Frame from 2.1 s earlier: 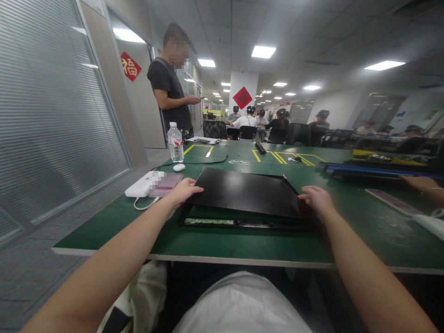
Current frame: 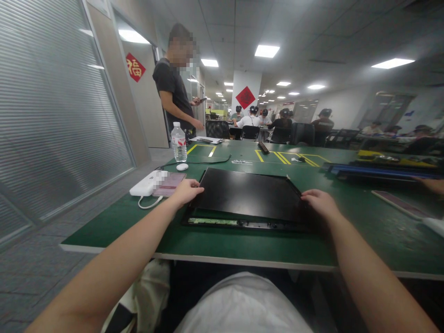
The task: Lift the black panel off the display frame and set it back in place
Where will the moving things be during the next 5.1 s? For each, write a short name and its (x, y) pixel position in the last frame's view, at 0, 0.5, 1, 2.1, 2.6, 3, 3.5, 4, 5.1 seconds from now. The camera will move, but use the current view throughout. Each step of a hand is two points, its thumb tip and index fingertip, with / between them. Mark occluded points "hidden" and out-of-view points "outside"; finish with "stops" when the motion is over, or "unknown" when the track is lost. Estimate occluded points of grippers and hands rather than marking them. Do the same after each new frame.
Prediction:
left hand: (205, 190)/(202, 190) (204, 192)/(201, 194) (195, 195)/(201, 196) (194, 193)/(200, 195) (193, 193)/(200, 195) (194, 193)/(200, 196) (193, 193)/(199, 195) (197, 193)/(206, 192) (194, 196)/(205, 190)

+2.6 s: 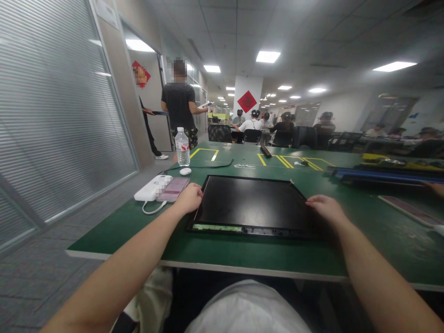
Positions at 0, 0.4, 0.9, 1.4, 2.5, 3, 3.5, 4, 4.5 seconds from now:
left hand: (197, 198)/(203, 200) (197, 197)/(203, 201) (197, 198)/(203, 200) (200, 198)/(209, 197) (198, 201)/(208, 195) (203, 188)/(206, 185) (207, 185)/(203, 184) (211, 187)/(209, 182) (214, 189)/(211, 183)

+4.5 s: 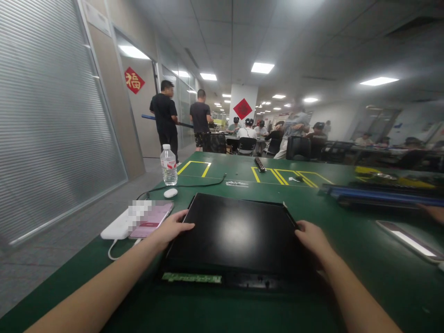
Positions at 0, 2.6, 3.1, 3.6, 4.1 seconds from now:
thin black rectangular panel: (239, 229) hidden (326, 212) (323, 213) (318, 211)
left hand: (198, 225)/(197, 212) (187, 229)/(194, 221) (190, 227)/(195, 223) stops

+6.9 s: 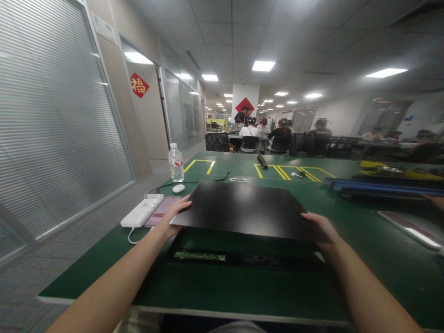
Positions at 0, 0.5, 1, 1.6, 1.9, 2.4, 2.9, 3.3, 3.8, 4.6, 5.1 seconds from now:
thin black rectangular panel: (244, 206) (240, 207) (236, 205) (236, 203) (238, 208) (241, 212) (241, 212) stops
left hand: (194, 203)/(199, 193) (190, 205)/(195, 191) (190, 204)/(194, 190) (191, 203)/(193, 187) (193, 207)/(196, 192) (196, 210)/(199, 195) (198, 210)/(200, 195) (198, 210)/(201, 198) (199, 212)/(202, 200) (198, 213)/(197, 204) (202, 217)/(205, 202)
right hand: (301, 215)/(294, 211) (296, 217)/(288, 213) (299, 215)/(296, 207) (302, 214)/(300, 207) (304, 214)/(304, 209) (305, 216)/(305, 211) (304, 215)/(306, 211) (303, 215)/(304, 211) (304, 218)/(301, 211) (305, 219)/(300, 215) (306, 220)/(299, 214)

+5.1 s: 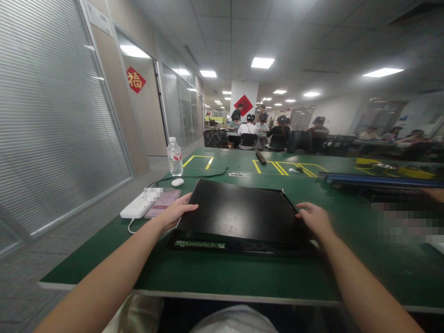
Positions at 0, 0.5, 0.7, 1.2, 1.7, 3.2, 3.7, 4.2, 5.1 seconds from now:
left hand: (202, 208)/(204, 194) (199, 205)/(198, 193) (199, 206)/(198, 193) (198, 201)/(200, 190) (198, 201)/(199, 190) (197, 210)/(200, 206) (198, 211)/(199, 207) (198, 212)/(199, 204) (191, 240)/(205, 212)

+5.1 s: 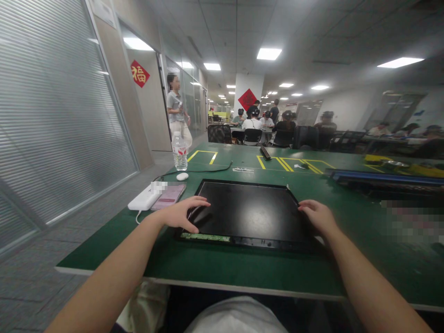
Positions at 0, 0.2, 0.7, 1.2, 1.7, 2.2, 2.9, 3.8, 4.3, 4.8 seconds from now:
left hand: (197, 232)/(210, 206) (197, 233)/(211, 206) (197, 231)/(214, 209) (197, 230)/(213, 210) (199, 205)/(199, 200) (192, 205)/(200, 201) (192, 205)/(202, 197) (203, 196)/(199, 190) (204, 202)/(201, 191) (206, 199)/(204, 185)

